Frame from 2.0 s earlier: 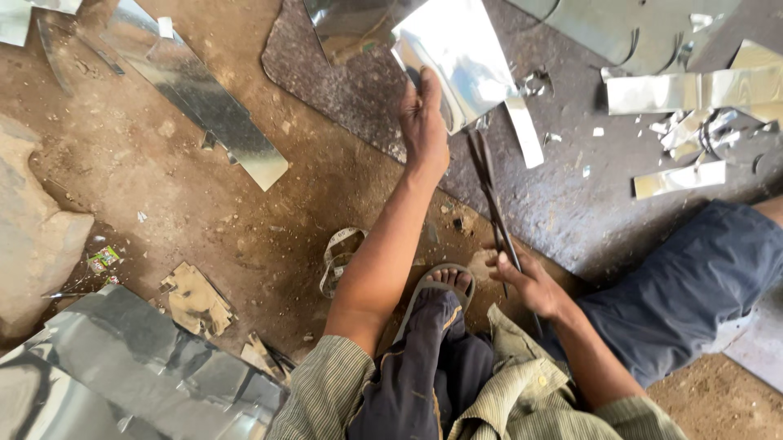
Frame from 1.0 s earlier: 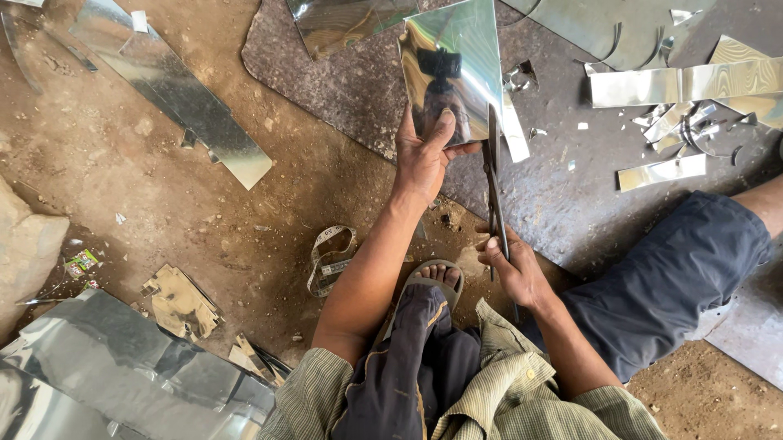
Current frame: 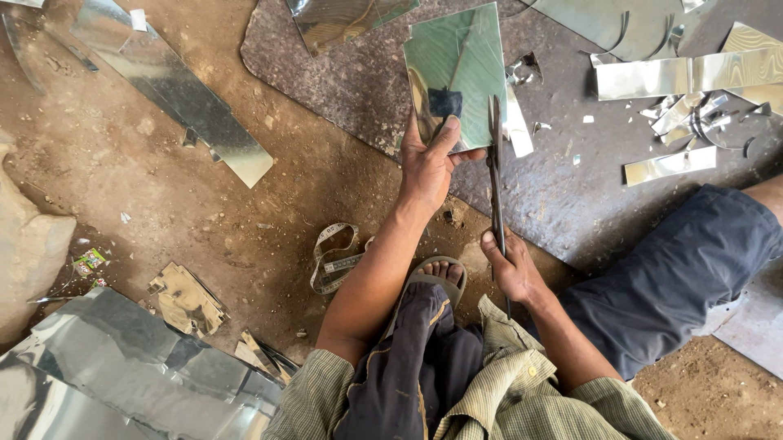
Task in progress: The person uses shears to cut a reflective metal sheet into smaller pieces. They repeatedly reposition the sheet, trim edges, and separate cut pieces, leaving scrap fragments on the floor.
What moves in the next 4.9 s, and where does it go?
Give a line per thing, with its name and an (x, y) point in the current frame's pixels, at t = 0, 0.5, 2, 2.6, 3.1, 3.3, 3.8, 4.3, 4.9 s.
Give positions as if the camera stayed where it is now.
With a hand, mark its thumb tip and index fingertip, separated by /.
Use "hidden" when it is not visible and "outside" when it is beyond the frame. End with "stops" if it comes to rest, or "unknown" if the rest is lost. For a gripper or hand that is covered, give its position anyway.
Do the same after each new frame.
reflective metal sheet piece: (458, 77) (474, 47) (516, 58) (527, 64) (545, 65) (550, 61) (552, 71) (551, 93) (552, 94)
long dark metal shears: (497, 189) (484, 201) (489, 183) (493, 181) (502, 182) (504, 180) (509, 191) (505, 181) (520, 202)
left hand: (456, 124)/(442, 94) (407, 63)/(423, 83) (458, 59)/(474, 60) (469, 64)/(483, 67) (486, 64)/(496, 77) (489, 62)/(499, 69) (481, 68)/(499, 84) (488, 87)/(500, 79) (525, 85)/(520, 98)
right hand: (485, 232)/(491, 244) (489, 254)/(480, 236) (493, 226)/(509, 249) (505, 232)/(498, 227) (511, 231)/(515, 243) (511, 232)/(530, 260) (515, 249)/(502, 239) (515, 239)/(515, 229) (536, 268)/(542, 287)

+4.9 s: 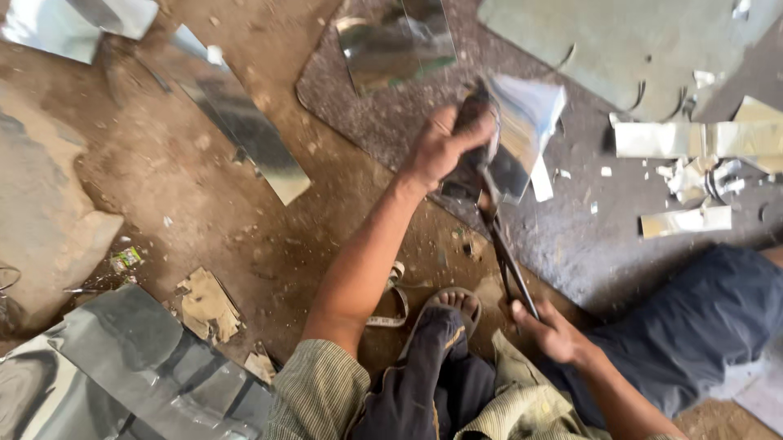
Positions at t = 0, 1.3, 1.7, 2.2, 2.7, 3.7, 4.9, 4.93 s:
reflective metal sheet piece: (511, 134) (502, 112) (503, 128) (508, 122) (510, 137) (524, 170) (541, 174) (540, 173)
long dark metal shears: (499, 238) (514, 231) (513, 223) (514, 221) (514, 225) (525, 245) stops
left hand: (486, 124)/(485, 136) (486, 124)/(480, 99) (488, 148)/(475, 105) (496, 145)/(485, 102) (501, 156)/(491, 110) (505, 176)/(494, 136) (517, 179)/(497, 170) (515, 178)/(496, 169)
right hand: (510, 304)/(517, 325) (511, 286)/(519, 307) (520, 281)/(507, 276) (512, 276)/(516, 290) (514, 284)/(505, 279) (523, 276)/(523, 294) (509, 243)/(500, 255) (507, 243)/(498, 253)

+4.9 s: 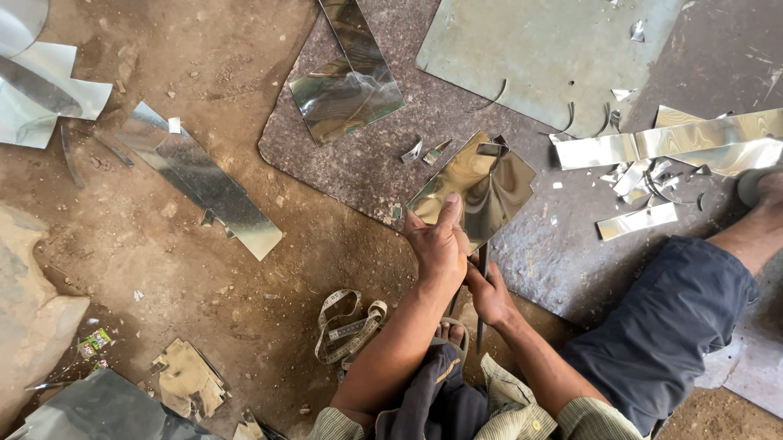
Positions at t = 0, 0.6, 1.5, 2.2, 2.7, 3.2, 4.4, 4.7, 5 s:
reflective metal sheet piece: (475, 191) (452, 186) (422, 191) (414, 215) (409, 206) (419, 189) (412, 187) (412, 188) (419, 194)
long dark metal shears: (482, 262) (462, 253) (462, 249) (464, 269) (465, 258) stops
left hand: (453, 200)/(434, 194) (428, 190)/(414, 190) (402, 187)/(394, 176) (394, 205)/(388, 191) (394, 192)/(390, 181) (425, 212)/(418, 194) (415, 211)/(405, 191) (416, 213)/(405, 192) (427, 218)/(416, 195)
right hand: (466, 263)/(460, 275) (450, 258)/(450, 274) (452, 253)/(457, 280) (450, 269)/(456, 282) (461, 275)/(472, 292) (461, 270)/(468, 287) (456, 279)/(468, 308) (455, 283)/(467, 310) (464, 272)/(464, 289)

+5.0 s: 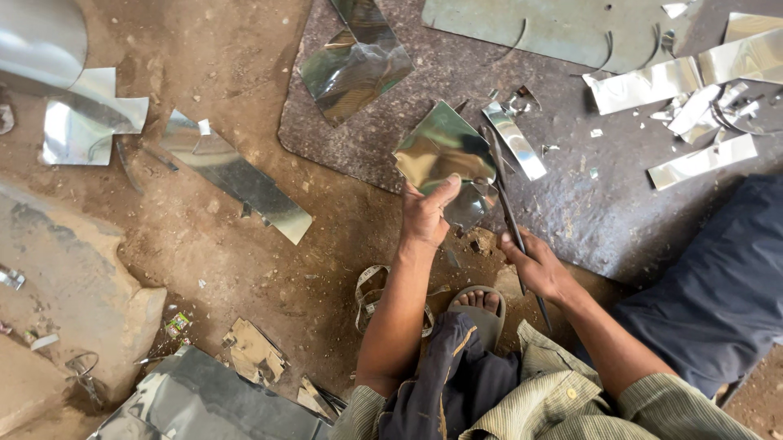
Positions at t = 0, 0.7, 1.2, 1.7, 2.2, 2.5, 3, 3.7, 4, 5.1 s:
reflective metal sheet piece: (445, 156) (436, 153) (460, 168) (466, 171) (467, 174) (468, 178) (469, 182) (474, 192) (472, 197) (462, 181)
long dark metal shears: (508, 215) (541, 187) (533, 226) (535, 229) (534, 231) (535, 233) (538, 238) (537, 246) (540, 250) (529, 231)
left hand: (456, 182)/(442, 159) (434, 161)/(431, 149) (452, 173)/(443, 142) (458, 175)/(453, 149) (460, 179)/(450, 147) (459, 181)/(452, 152) (464, 189)/(456, 158) (467, 199)/(463, 163) (464, 205)/(458, 167) (457, 193)/(453, 161)
right hand: (507, 236)/(508, 254) (532, 233)/(539, 251) (541, 260)/(535, 270) (541, 260)/(544, 268) (538, 265)/(538, 276) (539, 269)/(546, 278) (543, 271)/(554, 280) (542, 304)/(524, 275) (550, 312)/(546, 299) (538, 274)/(526, 270)

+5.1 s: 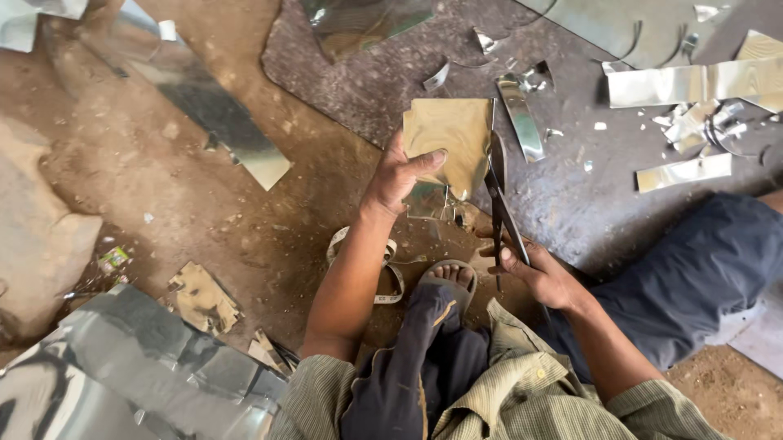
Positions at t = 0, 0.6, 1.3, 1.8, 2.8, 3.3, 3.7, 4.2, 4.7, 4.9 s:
reflective metal sheet piece: (447, 147) (533, 218) (539, 232) (540, 240) (530, 257) (523, 254) (486, 221) (451, 221) (456, 189) (434, 200)
long dark metal shears: (500, 210) (572, 278) (578, 297) (568, 296) (565, 312) (551, 302) (558, 314) (579, 286) (592, 248) (579, 210)
left hand: (440, 159)/(440, 124) (525, 223)/(529, 185) (528, 241)/(532, 197) (527, 248)/(533, 199) (522, 265)/(530, 224) (515, 262)/(523, 222) (478, 231)/(474, 201) (441, 227)/(462, 190) (444, 220)/(445, 205) (421, 210)/(420, 205)
right hand: (503, 254)/(490, 248) (574, 322)/(568, 294) (572, 366)/(560, 317) (555, 365)/(564, 355) (548, 368)/(542, 317) (538, 363)/(544, 340) (559, 374)/(552, 314) (567, 343)/(551, 303) (579, 289)/(571, 267) (561, 232)/(550, 224)

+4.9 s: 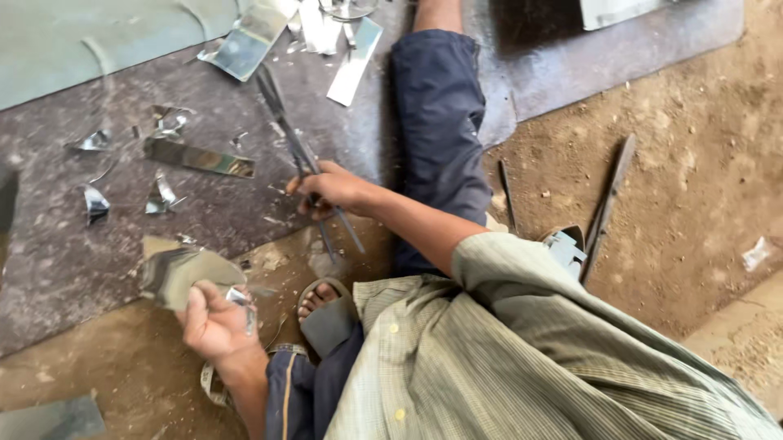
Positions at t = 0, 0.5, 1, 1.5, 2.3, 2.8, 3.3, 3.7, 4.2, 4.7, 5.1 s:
reflective metal sheet piece: (191, 276) (193, 304) (184, 300) (166, 256) (235, 249) (243, 247) stops
long dark metal shears: (301, 153) (276, 197) (276, 197) (276, 197) (293, 202) (304, 219) (309, 220) (305, 217) (303, 231) (303, 224) (302, 235)
left hand: (189, 297)/(185, 293) (184, 318)/(187, 321) (180, 307)/(189, 330) (158, 282)/(145, 267) (253, 266)/(216, 251) (253, 265)/(231, 239) (245, 260)/(227, 238) (244, 262)/(229, 240) (247, 261)/(230, 239) stops
right hand: (298, 188)/(289, 190) (415, 158)/(415, 160) (474, 214)/(485, 212) (294, 240)/(313, 227) (316, 229)/(317, 229) (357, 235)/(387, 235) (363, 233)/(386, 236) (354, 234)/(381, 239) (351, 247)/(376, 248) (349, 242)/(375, 246) (346, 248)/(367, 251)

